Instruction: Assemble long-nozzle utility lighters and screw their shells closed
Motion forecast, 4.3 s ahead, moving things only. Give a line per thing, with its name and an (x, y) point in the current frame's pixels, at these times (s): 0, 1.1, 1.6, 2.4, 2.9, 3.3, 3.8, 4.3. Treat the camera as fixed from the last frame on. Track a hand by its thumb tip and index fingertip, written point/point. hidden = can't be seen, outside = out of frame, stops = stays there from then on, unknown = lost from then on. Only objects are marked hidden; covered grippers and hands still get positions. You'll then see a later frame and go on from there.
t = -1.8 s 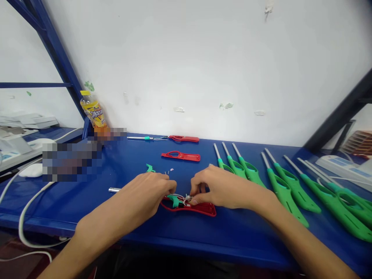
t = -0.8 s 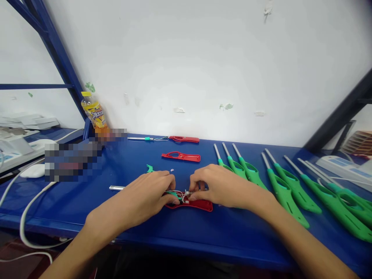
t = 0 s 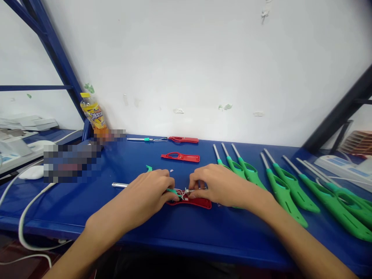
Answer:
left hand: (173, 193)/(171, 198) (173, 194)/(178, 197) (173, 194)/(181, 195) (173, 200)/(183, 194) (173, 204)/(187, 199) (175, 207)/(186, 203) (154, 187)/(172, 188) (156, 188)/(166, 182)
right hand: (190, 195)/(194, 194) (196, 196)/(190, 197) (196, 192)/(189, 198) (194, 198)/(189, 196) (194, 193)/(189, 196) (200, 165)/(206, 168) (199, 167)/(200, 166) (197, 162)/(194, 163)

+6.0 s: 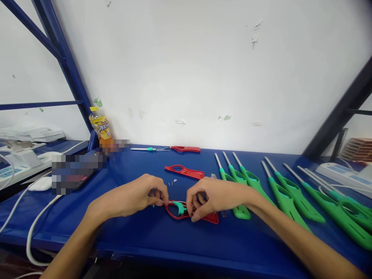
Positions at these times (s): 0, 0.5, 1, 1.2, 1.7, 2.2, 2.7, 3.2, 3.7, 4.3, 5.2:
red lighter shell cover: (186, 172) (186, 172) (186, 172) (186, 172) (185, 170) (187, 169) (197, 198) (195, 211) (193, 198) (176, 183) (176, 190)
left hand: (164, 203)/(166, 208) (159, 202)/(166, 207) (160, 200)/(165, 207) (161, 200)/(166, 208) (168, 179)/(171, 180) (155, 166)/(166, 160) (168, 187)/(174, 189) (164, 201)/(172, 203) (163, 192)/(170, 197) (149, 181)/(153, 182) (148, 187)/(153, 186)
right hand: (193, 226)/(191, 218) (193, 220)/(189, 220) (193, 223)/(189, 220) (187, 184)/(186, 192) (200, 173)/(196, 175) (196, 168)/(191, 173) (199, 152)/(193, 175) (193, 162)/(192, 180) (191, 199)/(186, 192) (187, 206)/(186, 205) (186, 222)/(193, 207)

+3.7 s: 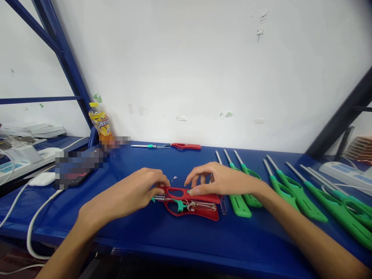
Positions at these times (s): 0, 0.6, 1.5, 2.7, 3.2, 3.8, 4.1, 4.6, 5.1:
red lighter shell cover: (192, 195) (175, 179) (175, 186) (179, 189) (181, 189) (190, 192) (191, 200) (189, 208) (189, 205)
left hand: (162, 189)/(169, 194) (148, 177)/(152, 179) (147, 183)/(152, 183) (149, 183)/(155, 185) (151, 185)/(157, 186) (157, 192)/(167, 198) (161, 199)/(167, 199) (161, 201)/(166, 202) (162, 201)/(166, 202)
right hand: (190, 196)/(185, 189) (186, 203)/(185, 202) (185, 219)/(192, 204) (185, 218)/(190, 206) (188, 219)/(194, 205) (206, 221)/(188, 192) (200, 208)/(196, 198) (200, 229)/(193, 203) (199, 214)/(191, 202)

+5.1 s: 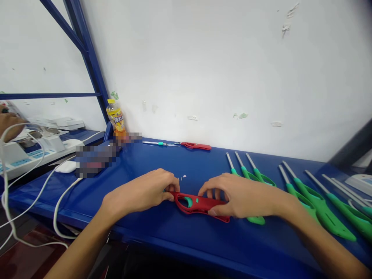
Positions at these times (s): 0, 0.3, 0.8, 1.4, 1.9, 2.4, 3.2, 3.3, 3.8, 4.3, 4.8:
red long-nozzle lighter body: (196, 210) (197, 210) (197, 209) (198, 209) (198, 208) (195, 172) (194, 166) (194, 165) (199, 166) (196, 165) (197, 159)
red lighter shell cover: (201, 204) (201, 205) (201, 205) (201, 206) (200, 203) (195, 168) (194, 163) (195, 162) (199, 164) (196, 163) (198, 156)
left hand: (172, 198)/(176, 199) (172, 198)/(176, 199) (172, 196)/(176, 200) (170, 195)/(177, 200) (170, 195)/(178, 199) (171, 170)/(178, 169) (180, 161)/(185, 160) (181, 162)/(185, 160) (182, 165)/(187, 158) (184, 166)/(187, 159) (170, 159)/(171, 159)
right hand: (209, 214)/(201, 201) (208, 219)/(206, 205) (210, 220)/(207, 204) (208, 220)/(208, 206) (203, 217)/(209, 207) (198, 174)/(203, 177) (200, 169)/(200, 166) (201, 168)/(200, 165) (206, 158)/(201, 164) (202, 170)/(196, 160) (208, 161)/(202, 158)

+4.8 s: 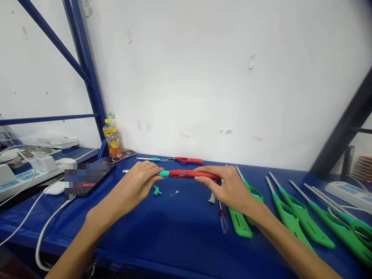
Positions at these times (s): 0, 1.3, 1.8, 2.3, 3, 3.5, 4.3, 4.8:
red long-nozzle lighter body: (185, 175) (189, 185) (184, 189) (181, 184) (167, 192) (169, 196) (174, 199) (175, 198)
red lighter shell cover: (188, 172) (192, 182) (191, 189) (188, 185) (172, 193) (175, 198) (181, 201) (180, 200)
left hand: (162, 176)/(164, 175) (180, 190)/(182, 190) (183, 189)/(183, 188) (181, 190)/(188, 176) (155, 193)/(166, 193) (162, 195)/(171, 194) (162, 197)/(172, 203) (168, 196)/(183, 195)
right hand: (196, 176)/(192, 173) (194, 183)/(194, 190) (194, 179)/(200, 193) (204, 163)/(204, 186) (206, 169)/(215, 184) (204, 173)/(212, 186) (202, 175)/(210, 189) (185, 198)/(186, 205)

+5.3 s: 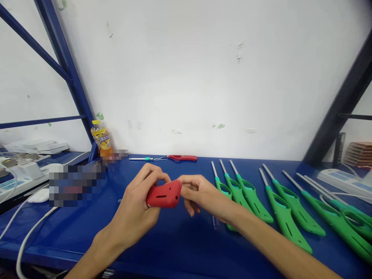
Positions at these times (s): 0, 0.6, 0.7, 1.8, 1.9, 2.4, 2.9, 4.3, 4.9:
red long-nozzle lighter body: (160, 197) (162, 199) (162, 199) (165, 186) (166, 187) (169, 203) (170, 211) stops
red lighter shell cover: (164, 198) (166, 201) (166, 200) (171, 186) (172, 187) (175, 204) (176, 213) stops
left hand: (153, 193)/(169, 190) (153, 196)/(171, 188) (154, 196)/(173, 187) (175, 191)/(170, 181) (175, 192)/(174, 182) (177, 212)/(175, 205) (176, 219)/(178, 208) stops
right hand: (172, 186)/(167, 194) (174, 184)/(171, 193) (174, 183)/(173, 192) (160, 255)/(162, 247) (163, 243)/(165, 246) (181, 192)/(176, 190) (183, 194)/(185, 198) (184, 201)/(188, 207) (182, 200)/(186, 205)

